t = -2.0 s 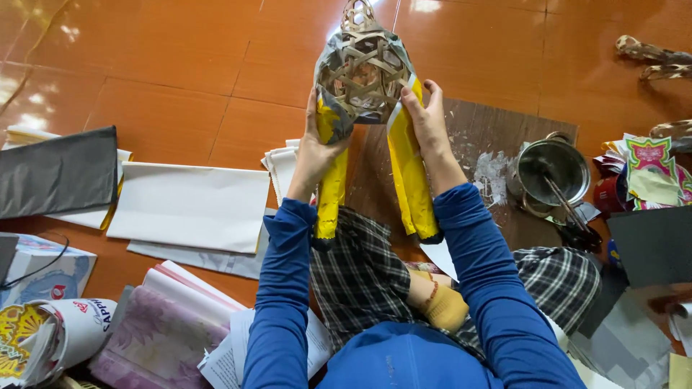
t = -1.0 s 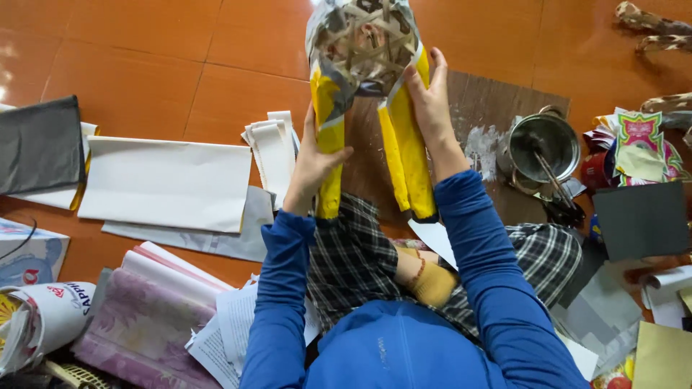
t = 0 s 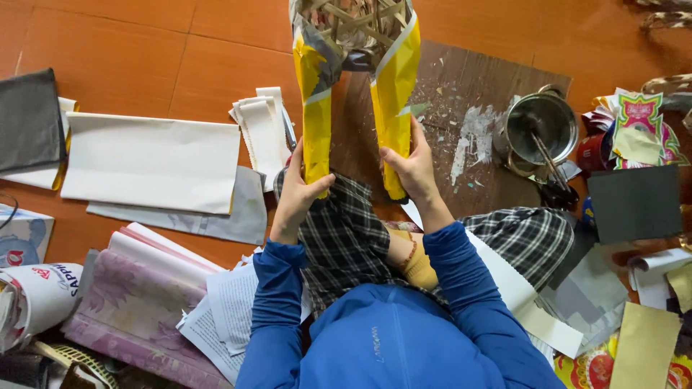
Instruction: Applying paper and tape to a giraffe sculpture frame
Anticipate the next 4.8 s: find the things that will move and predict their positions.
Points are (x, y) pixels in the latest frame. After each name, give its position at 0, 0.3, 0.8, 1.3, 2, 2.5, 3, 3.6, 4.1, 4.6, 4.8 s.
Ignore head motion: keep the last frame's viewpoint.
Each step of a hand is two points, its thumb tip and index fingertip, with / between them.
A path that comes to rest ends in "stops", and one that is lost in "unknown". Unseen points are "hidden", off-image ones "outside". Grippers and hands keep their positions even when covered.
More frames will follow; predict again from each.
woven bamboo giraffe frame with yellow legs: (355, 49) (346, 49) (326, 63) stops
white and yellow paper strip: (514, 292) (514, 292) (514, 292) (513, 294) (482, 278) (496, 298) (483, 287) (543, 275) (448, 262) (489, 204) (491, 177)
white and yellow paper strip: hidden hidden hidden hidden hidden hidden (407, 219) (426, 230) (398, 223) (425, 239) hidden
left hand: (332, 177)/(301, 135) (324, 179)/(292, 132) (251, 175)/(272, 148) (409, 243)/(416, 208) (363, 228)/(364, 219) (441, 270)/(438, 267) (442, 262)/(449, 253) (432, 233)/(433, 239) (438, 240)/(435, 231) (441, 218)/(442, 185) (438, 218)/(433, 192)
right hand: (382, 149)/(406, 107) (377, 158)/(397, 111) (405, 153)/(399, 124) (429, 232)/(430, 224) (466, 284)/(463, 282) (459, 272)/(454, 271) (450, 256)/(445, 263) (400, 288)/(393, 286) (351, 336)/(363, 331) (444, 205)/(459, 186) (480, 137)/(482, 140)

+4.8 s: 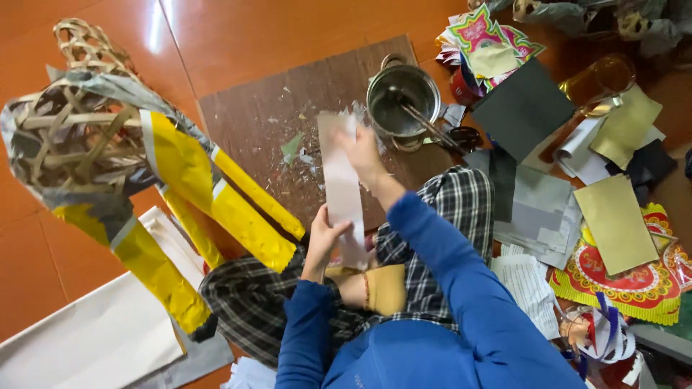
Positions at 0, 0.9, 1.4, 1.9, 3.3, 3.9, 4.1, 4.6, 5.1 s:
white and yellow paper strip: (342, 184) (325, 169) (320, 168) (318, 173) (315, 170) (311, 166) stops
glue brush: (426, 124) (408, 131) (346, 173) hidden (341, 212) (342, 208) (341, 206) (321, 163) (339, 211)
left hand: (353, 223)/(337, 201) (334, 211)/(325, 205) (338, 207)/(327, 204) (333, 211)/(330, 210) (329, 210)/(317, 204) (332, 236)/(324, 208) (326, 226)/(321, 211) (337, 211)/(336, 214) (335, 207)/(333, 212)
right hand: (330, 138)/(335, 139) (421, 137)/(422, 139) (381, 186)/(367, 173) (339, 149)/(331, 132) (371, 233)/(359, 219) (367, 227)/(359, 215) (369, 228)/(360, 215) (353, 190)/(341, 172) (371, 234)/(357, 221)

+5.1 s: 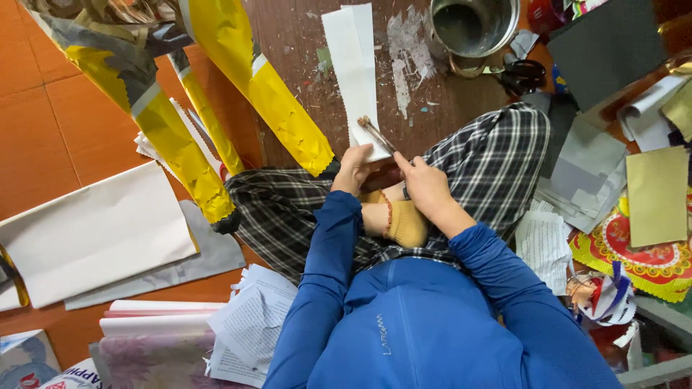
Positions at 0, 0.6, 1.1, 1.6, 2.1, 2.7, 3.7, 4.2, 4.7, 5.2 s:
woven bamboo giraffe frame with yellow legs: (162, 54) (162, 54) (162, 54) (162, 54) (162, 54) (162, 54) (162, 54) (162, 54) (162, 54) (107, 15)
white and yellow paper strip: (355, 84) (351, 77) (348, 82) (346, 80) (361, 97) (265, 237) (174, 50) (168, 40) (201, 49) (135, 22)
glue brush: (382, 139) (385, 159) (412, 160) (477, 63) (472, 59) stops
left hand: (369, 138)/(364, 143) (354, 117)/(359, 111) (352, 116)/(355, 105) (350, 118)/(355, 109) (382, 120)/(374, 110) (164, 266)/(163, 247) (49, 137)/(45, 139) (126, 65)/(115, 66) (128, 51)/(124, 34) (123, 69)/(117, 50)
right hand: (408, 171)/(395, 154) (421, 202)/(404, 178) (427, 191)/(427, 178) (485, 116)/(488, 101) (397, 144)/(397, 140) (376, 257)/(368, 256) outside (157, 19)/(164, 31) (209, 33)/(218, 50) (70, 13)/(91, 30)

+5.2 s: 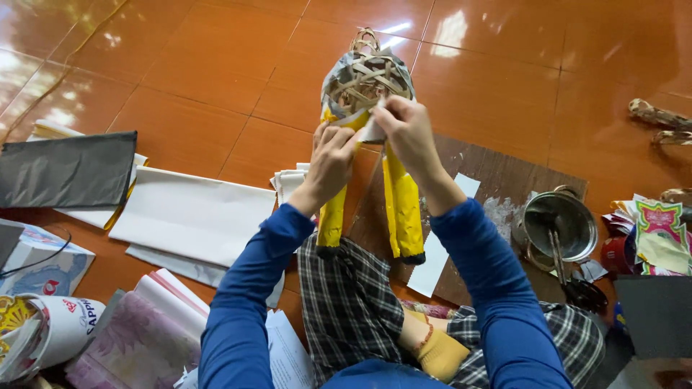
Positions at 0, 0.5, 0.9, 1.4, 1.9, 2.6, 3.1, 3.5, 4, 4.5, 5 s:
woven bamboo giraffe frame with yellow legs: (368, 117) (363, 121) (365, 121) (366, 123) (367, 121) (367, 116) (366, 120) (374, 123) (385, 128) stops
white and yellow paper strip: (368, 124) (332, 128) (333, 128) (333, 136) (336, 133) (336, 130) (335, 133) (341, 134) (358, 127) stops
white and yellow paper strip: (441, 240) (441, 240) (441, 240) (441, 240) (441, 240) (441, 240) (441, 240) (441, 240) (441, 240) (460, 231) (462, 233)
glue brush: (557, 254) (557, 254) (557, 254) (557, 254) (557, 254) (557, 254) (557, 254) (557, 254) (557, 254) (580, 239) (567, 250)
left hand: (356, 140)/(361, 132) (315, 117)/(321, 118) (312, 116)/(320, 117) (316, 113)/(321, 115) (318, 104)/(322, 99) (318, 95)/(330, 101) (319, 153)/(319, 136) (346, 210)/(326, 175) (321, 266)/(324, 272) (430, 288)/(418, 279) (432, 291)/(415, 278)
right hand: (375, 112)/(375, 121) (358, 148)/(356, 123) (353, 143)/(357, 120) (351, 131)/(345, 127) (353, 130)/(345, 127) (352, 127)/(344, 126) (352, 126)/(344, 126) (360, 122)/(355, 125) (492, 253)/(495, 245) (539, 260)/(538, 253) (568, 263)/(567, 265)

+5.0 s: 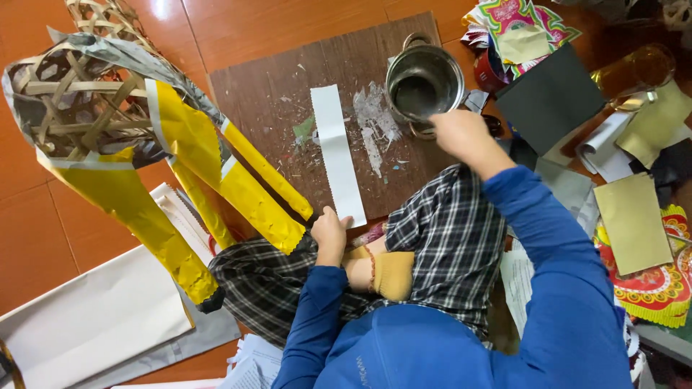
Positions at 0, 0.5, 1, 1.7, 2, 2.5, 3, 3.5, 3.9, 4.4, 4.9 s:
woven bamboo giraffe frame with yellow legs: (135, 146) (135, 146) (135, 146) (135, 146) (135, 146) (135, 146) (135, 146) (135, 146) (116, 133) (86, 201) (162, 158)
white and yellow paper strip: (337, 156) (335, 155) (330, 154) (350, 150) (346, 153) (333, 146) (338, 155) (345, 167) (384, 185) (311, 183) (291, 166)
glue brush: (428, 117) (352, 153) (339, 157) (365, 202) (360, 218) (376, 206) (422, 116) (431, 90) stops
left hand: (351, 218)/(330, 217) (351, 216)/(329, 209) (350, 216)/(328, 206) (341, 196)/(340, 179) (330, 183)/(333, 179) (316, 175)/(319, 169) (329, 178)/(321, 171) (347, 179)/(340, 167) (234, 193)/(270, 172) (258, 257)/(269, 233) (222, 182)/(252, 158)
right hand: (437, 125)/(438, 125) (381, 169)/(366, 154) (364, 191)/(351, 168) (390, 244)/(379, 223) (396, 254)/(378, 234) (401, 247)/(388, 226) (438, 163)/(435, 140) (361, 203)/(362, 198) (395, 182)/(394, 180) (323, 180)/(328, 180) (295, 176)/(294, 170)

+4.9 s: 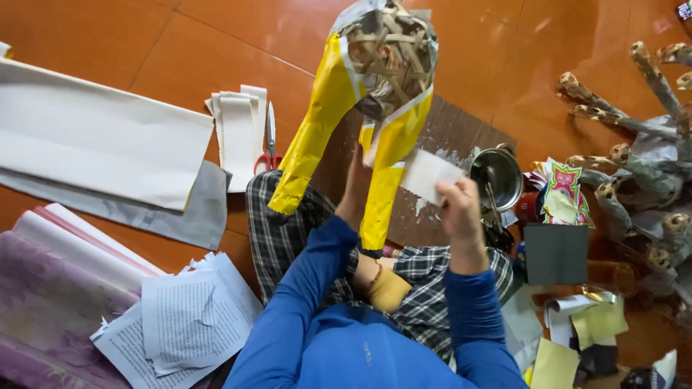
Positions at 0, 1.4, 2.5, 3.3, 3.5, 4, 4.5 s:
woven bamboo giraffe frame with yellow legs: (373, 95) (390, 79) (395, 59) (383, 61) (379, 59) (382, 67) (384, 72)
white and yellow paper strip: (424, 175) (363, 133) (413, 89) (380, 96) (378, 94) (389, 97) (393, 98)
left hand: (364, 142)/(388, 145) (352, 119)/(369, 119) (398, 122)/(419, 64) (403, 127)/(361, 70) (401, 125)/(358, 70) (410, 131)/(362, 73) (397, 148)/(360, 87)
right hand: (438, 184)/(437, 180) (365, 163)/(375, 139) (417, 98)/(406, 97) (390, 85)/(384, 85) (384, 88)/(388, 85) (423, 84)/(414, 70) (384, 96)/(415, 68)

